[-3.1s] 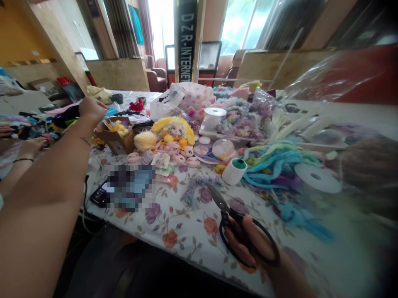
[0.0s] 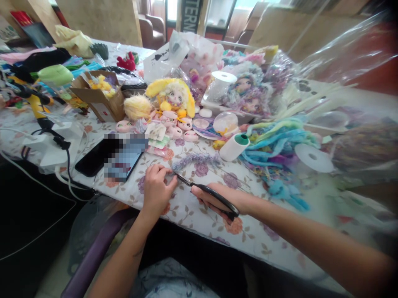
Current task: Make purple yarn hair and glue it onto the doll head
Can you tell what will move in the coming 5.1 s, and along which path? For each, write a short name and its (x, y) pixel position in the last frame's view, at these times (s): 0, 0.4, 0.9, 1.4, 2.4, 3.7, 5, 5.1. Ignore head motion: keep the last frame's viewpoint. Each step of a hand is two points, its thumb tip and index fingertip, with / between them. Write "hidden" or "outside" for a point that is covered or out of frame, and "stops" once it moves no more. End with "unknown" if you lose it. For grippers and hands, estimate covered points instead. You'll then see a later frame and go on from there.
black-handled scissors: (208, 195) (209, 193) (209, 194) (207, 192) (206, 193) (237, 192) (238, 189) (238, 188)
left hand: (173, 174)/(172, 172) (172, 171)/(174, 171) (173, 171)/(174, 174) (172, 171)/(174, 175) (172, 172)/(174, 176) (110, 99)/(118, 103) (184, 165)/(182, 164) (189, 161)/(187, 160)
right hand: (189, 190)/(207, 206) (192, 183)/(206, 207) (190, 185)/(207, 207) (186, 189)/(210, 202) (186, 187)/(211, 207) (246, 184)/(227, 207) (247, 179)/(227, 202) (247, 180)/(227, 201)

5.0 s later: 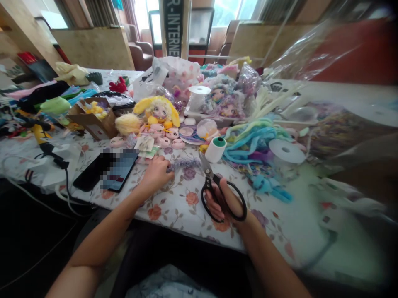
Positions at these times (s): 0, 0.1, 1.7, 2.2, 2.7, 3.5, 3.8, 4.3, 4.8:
black-handled scissors: (216, 186) (216, 186) (218, 197) (220, 200) (223, 203) (219, 230) (217, 230) (217, 229) (212, 227)
fuzzy purple yarn strip: (185, 164) (183, 161) (174, 148) (187, 167) (190, 172) stops
left hand: (172, 171)/(171, 170) (175, 167)/(174, 166) (173, 152)/(168, 150) (167, 186)/(170, 190) (186, 205)/(185, 184) (180, 191)/(182, 185) (183, 189)/(184, 190) (183, 191)/(184, 189) (177, 190)/(180, 191)
right hand: (222, 177)/(209, 200) (222, 177)/(209, 199) (223, 192)/(216, 217) unknown

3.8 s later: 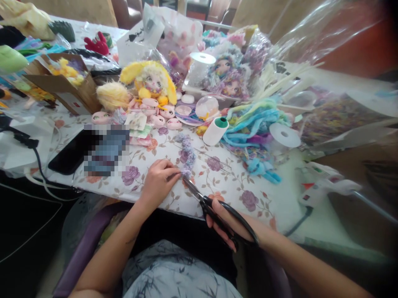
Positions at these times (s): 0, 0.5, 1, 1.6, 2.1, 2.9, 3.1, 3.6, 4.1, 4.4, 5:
black-handled scissors: (216, 212) (216, 211) (211, 209) (208, 204) stops
left hand: (180, 172)/(181, 173) (180, 174)/(181, 172) (174, 172)/(177, 174) (174, 174)/(176, 175) (175, 173)/(176, 175) (173, 174)/(176, 177) (173, 173)/(175, 176) stops
right hand: (211, 198)/(211, 225) (206, 196)/(211, 224) (198, 195)/(206, 222) (192, 198)/(208, 219) (192, 195)/(208, 218) (190, 195)/(215, 220) (193, 193)/(211, 217) (192, 193)/(215, 220) (190, 190)/(212, 217) (194, 189)/(212, 217) (192, 196)/(212, 221)

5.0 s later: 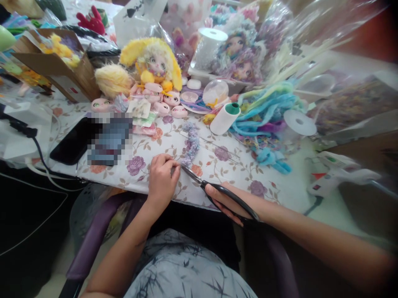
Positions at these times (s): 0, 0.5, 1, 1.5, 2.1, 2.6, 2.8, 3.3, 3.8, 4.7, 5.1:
black-handled scissors: (218, 193) (216, 193) (217, 194) (215, 192) (216, 192) (213, 191) (213, 193) (213, 198) stops
right hand: (201, 186)/(223, 210) (197, 188)/(219, 208) (200, 186)/(217, 209) (197, 186)/(217, 207) (195, 188)/(216, 209) (195, 184)/(216, 207) (194, 187)/(215, 209) (193, 193)/(214, 214) (192, 195)/(212, 211) (197, 191)/(216, 212) (195, 193)/(211, 212)

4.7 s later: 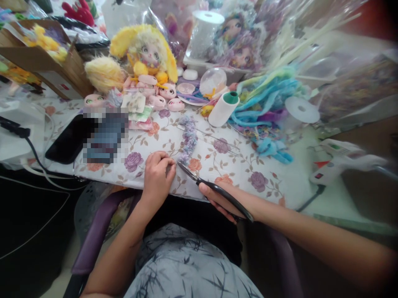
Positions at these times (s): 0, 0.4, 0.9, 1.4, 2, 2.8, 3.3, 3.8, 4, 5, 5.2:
black-handled scissors: (213, 190) (212, 191) (213, 191) (212, 191) (216, 192) (225, 176) (237, 154) (235, 156) (237, 153) (221, 168) (218, 164)
fuzzy purple yarn strip: (190, 137) (189, 137) (190, 137) (189, 138) (191, 138) (191, 138) (191, 138) (191, 138) (191, 138) (189, 128) (187, 129)
left hand: (172, 163)/(175, 165) (173, 163)/(175, 165) (173, 163)/(175, 165) (175, 162)/(175, 158) (174, 155)/(175, 158) (102, 110)/(105, 116) outside (122, 46)/(127, 47) (174, 113)/(190, 117) (163, 146)/(163, 148) (172, 148)/(169, 147)
right hand: (196, 185)/(216, 205) (194, 187)/(211, 205) (193, 185)/(211, 203) (193, 187)/(215, 206) (200, 189)/(222, 209) (222, 162)/(227, 194) (251, 147)/(230, 173) (248, 145)/(231, 174) (250, 144)/(230, 172) (212, 160)/(231, 186) (202, 157)/(227, 182)

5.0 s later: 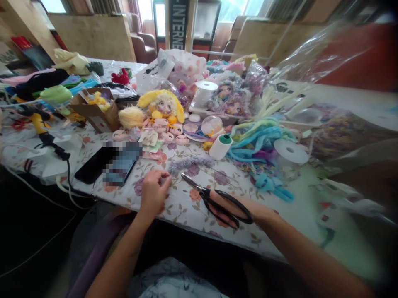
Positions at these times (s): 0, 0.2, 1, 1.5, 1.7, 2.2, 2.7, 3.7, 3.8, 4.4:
black-handled scissors: (215, 199) (213, 195) (206, 186) (206, 187) (205, 188) stops
left hand: (168, 175)/(168, 177) (176, 177)/(173, 175) (171, 177)/(171, 176) stops
right hand: (207, 192)/(225, 218) (199, 188)/(221, 213) (191, 182)/(211, 200) (192, 185)/(211, 200) (190, 184)/(211, 198) (190, 185)/(210, 199) (188, 185)/(209, 199) (189, 182)/(215, 198) (188, 183)/(215, 199) (186, 184)/(205, 202)

